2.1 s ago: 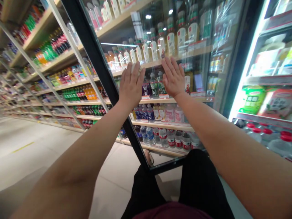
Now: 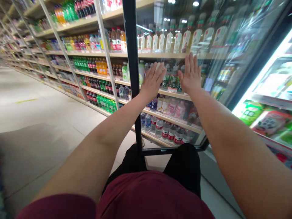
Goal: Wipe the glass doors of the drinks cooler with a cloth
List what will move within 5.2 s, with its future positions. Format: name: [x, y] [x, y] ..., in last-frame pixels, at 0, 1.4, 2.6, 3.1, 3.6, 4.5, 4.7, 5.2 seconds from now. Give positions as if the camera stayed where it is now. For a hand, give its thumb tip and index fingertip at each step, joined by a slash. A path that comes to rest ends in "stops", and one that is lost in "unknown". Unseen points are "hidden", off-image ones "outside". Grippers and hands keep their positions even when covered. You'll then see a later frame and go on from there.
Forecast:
crumpled beige patterned cloth: [158, 68] [165, 76] [182, 73] [187, 57] [191, 70] [190, 62] [197, 62] [184, 56]
left hand: [156, 81]/[167, 71] [159, 84]/[170, 74] [164, 76]/[167, 58] [166, 78]/[168, 59] [165, 75]/[168, 58] [164, 76]/[166, 59] stops
right hand: [179, 71]/[184, 56] [176, 75]/[182, 62] [184, 78]/[180, 68] [181, 66]/[181, 56] [182, 79]/[183, 69] [186, 72]/[183, 61] [191, 70]/[190, 57] [180, 68]/[176, 54]

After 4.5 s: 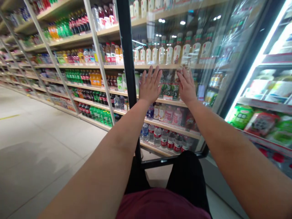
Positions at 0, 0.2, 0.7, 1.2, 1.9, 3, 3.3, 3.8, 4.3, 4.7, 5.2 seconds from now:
crumpled beige patterned cloth: [183, 72] [190, 72] [178, 68] [173, 66] [172, 68] [182, 74] [183, 75] [189, 76] [190, 76] [184, 74] [179, 73]
right hand: [181, 82]/[177, 71] [186, 80]/[183, 68] [176, 78]/[170, 66] [171, 77]/[165, 65] [170, 78]/[165, 67] [179, 81]/[175, 70] [181, 82]/[178, 70] [185, 83]/[184, 72] [185, 84]/[186, 71] [179, 82]/[177, 70] [175, 84]/[172, 72]

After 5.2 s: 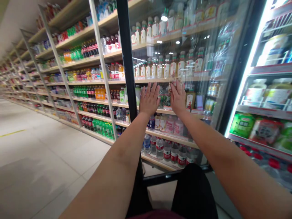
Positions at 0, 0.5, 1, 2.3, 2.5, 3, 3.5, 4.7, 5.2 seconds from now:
crumpled beige patterned cloth: [176, 86] [174, 89] [175, 90] [185, 87] [181, 87] [175, 82] [185, 86] [174, 83] [168, 94]
right hand: [173, 95]/[169, 85] [173, 98]/[168, 89] [174, 97]/[169, 89] [181, 96]/[178, 86] [181, 94]/[176, 85] [177, 89]/[170, 80] [180, 94]/[176, 84] [176, 92]/[168, 85] [171, 102]/[163, 97]

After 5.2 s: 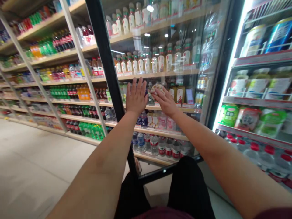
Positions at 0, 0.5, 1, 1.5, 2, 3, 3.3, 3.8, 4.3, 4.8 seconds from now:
crumpled beige patterned cloth: [157, 91] [168, 83] [165, 87] [163, 88] [167, 91] [165, 108] [159, 111] [161, 111] [163, 109] [156, 114]
left hand: [147, 95]/[146, 81] [148, 95]/[147, 81] [148, 95]/[148, 80] [148, 94]/[148, 80] [147, 95]/[146, 82] [147, 112]/[146, 100] stops
right hand: [161, 99]/[152, 93] [167, 93]/[160, 85] [165, 96]/[159, 89] [165, 98]/[157, 91] [165, 101]/[159, 93] [164, 118]/[157, 111] [162, 120]/[153, 115] [162, 119]/[154, 113] [164, 118]/[156, 111] [159, 120]/[150, 115]

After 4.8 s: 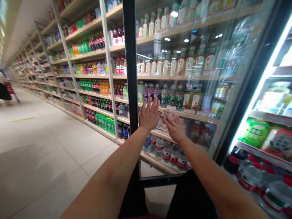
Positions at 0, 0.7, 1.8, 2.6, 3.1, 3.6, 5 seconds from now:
crumpled beige patterned cloth: [167, 116] [169, 113] [173, 106] [177, 108] [182, 105] [177, 112] [193, 101]
right hand: [169, 123]/[161, 116] [171, 121]/[163, 113] [176, 115]/[167, 110] [179, 118]/[171, 112] [182, 116]/[174, 108] [180, 118]/[171, 112] [191, 113]/[186, 102]

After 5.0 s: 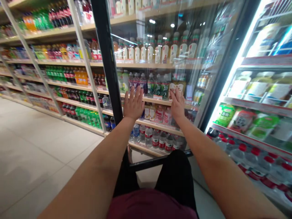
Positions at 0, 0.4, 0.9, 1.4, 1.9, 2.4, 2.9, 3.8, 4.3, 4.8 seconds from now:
crumpled beige patterned cloth: [175, 91] [183, 94] [193, 96] [195, 99] [180, 90] [170, 96] [165, 97] [161, 91] [163, 86] [156, 92]
right hand: [174, 102]/[169, 92] [180, 103]/[179, 92] [187, 104]/[189, 94] [188, 107]/[192, 96] [178, 101]/[175, 90] [170, 102]/[164, 93] [166, 105]/[158, 97] [162, 100]/[153, 94] [162, 99]/[154, 91] [159, 101]/[149, 95]

